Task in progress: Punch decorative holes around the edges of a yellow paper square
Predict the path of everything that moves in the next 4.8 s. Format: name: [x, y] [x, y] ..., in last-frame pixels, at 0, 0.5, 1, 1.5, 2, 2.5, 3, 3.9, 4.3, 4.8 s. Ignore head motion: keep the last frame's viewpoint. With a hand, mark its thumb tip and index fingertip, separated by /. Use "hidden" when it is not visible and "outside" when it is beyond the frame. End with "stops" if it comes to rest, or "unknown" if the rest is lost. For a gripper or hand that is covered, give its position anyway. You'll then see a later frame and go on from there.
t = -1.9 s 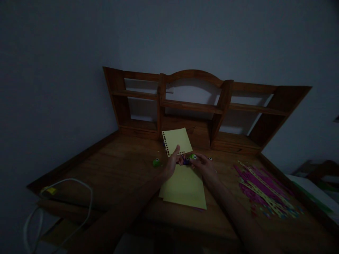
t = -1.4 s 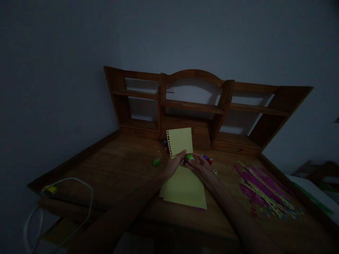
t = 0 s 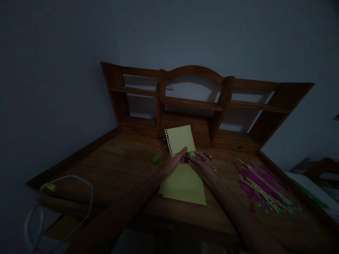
yellow paper square: [180, 140] [180, 140] [180, 140] [181, 141] [181, 141] [183, 142] [185, 143] stops
left hand: [186, 148]/[183, 160] [188, 150]/[184, 162] [184, 147]/[185, 161] [186, 148]/[185, 161] [185, 148]/[183, 162] [187, 149]/[188, 163] [188, 151]/[188, 163] [189, 151]/[188, 163] [189, 152]/[188, 164] [191, 153]/[190, 166]

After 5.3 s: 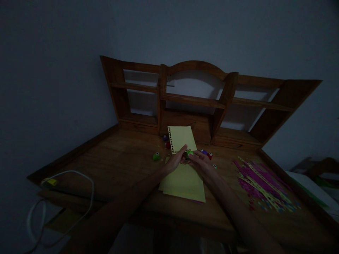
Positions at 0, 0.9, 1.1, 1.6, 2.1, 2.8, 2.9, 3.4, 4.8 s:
yellow paper square: [182, 139] [184, 140] [184, 140] [185, 141] [181, 139] [180, 138] [180, 137] [180, 135] [178, 132]
green craft punch: [190, 153] [192, 154] [192, 154] [193, 154] [191, 154] [191, 154] [190, 155] [188, 159] [186, 162]
left hand: [186, 146]/[185, 160] [188, 148]/[188, 160] [188, 147]/[188, 160] [189, 148]/[188, 161] [186, 145]/[185, 158] [186, 146]/[184, 159] [185, 144]/[183, 158] [185, 142]/[182, 149] [180, 144]/[176, 145]
right hand: [190, 156]/[189, 154] [194, 151]/[192, 153] [194, 151]/[193, 153] [194, 152]/[193, 154] [192, 155]/[191, 154] [191, 156]/[190, 153] [191, 156]/[190, 152] [185, 161]/[186, 158] [198, 151]/[196, 150]

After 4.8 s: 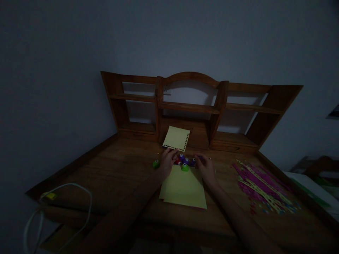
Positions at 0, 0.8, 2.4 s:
yellow paper square: [176, 138] [184, 141] [194, 137]
left hand: [179, 150]/[175, 151] [186, 153]/[185, 157] [184, 153]/[186, 147]

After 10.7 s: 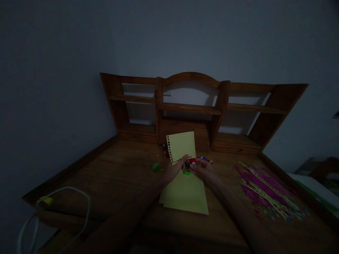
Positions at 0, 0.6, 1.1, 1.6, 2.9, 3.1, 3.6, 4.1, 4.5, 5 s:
left hand: [187, 155]/[185, 167] [189, 155]/[187, 159] [189, 156]/[188, 161] [189, 158]/[188, 160] [190, 159]/[187, 169] [191, 159]/[187, 168] [193, 159]/[188, 171] [184, 154]/[184, 169] stops
right hand: [192, 167]/[190, 161] [192, 165]/[191, 161] [192, 165]/[191, 161] [195, 162]/[194, 160] [196, 162]/[195, 162] [195, 162]/[195, 162] [196, 160]/[195, 163] [191, 165]/[191, 161] [194, 162]/[193, 159] [195, 166]/[193, 159]

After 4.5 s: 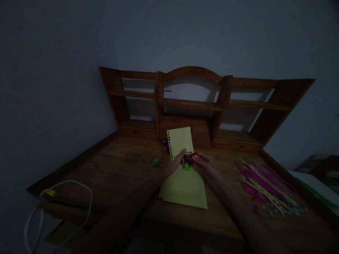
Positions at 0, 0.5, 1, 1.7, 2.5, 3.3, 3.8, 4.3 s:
yellow paper square: [180, 142] [179, 141] [181, 142] [182, 142] [185, 144] [185, 146] stops
red craft punch: [195, 156] [194, 158] [193, 160] [193, 160] [192, 162] [191, 163] [191, 163] hidden
left hand: [185, 149]/[183, 164] [185, 154]/[181, 164] [185, 152]/[181, 164] [188, 154]/[185, 161] [190, 157]/[188, 161] stops
right hand: [194, 158]/[193, 155] [195, 162]/[193, 155] [193, 164]/[192, 159] [194, 161]/[193, 159] [193, 162]/[191, 160] [193, 164]/[189, 162] [192, 165]/[189, 164] unknown

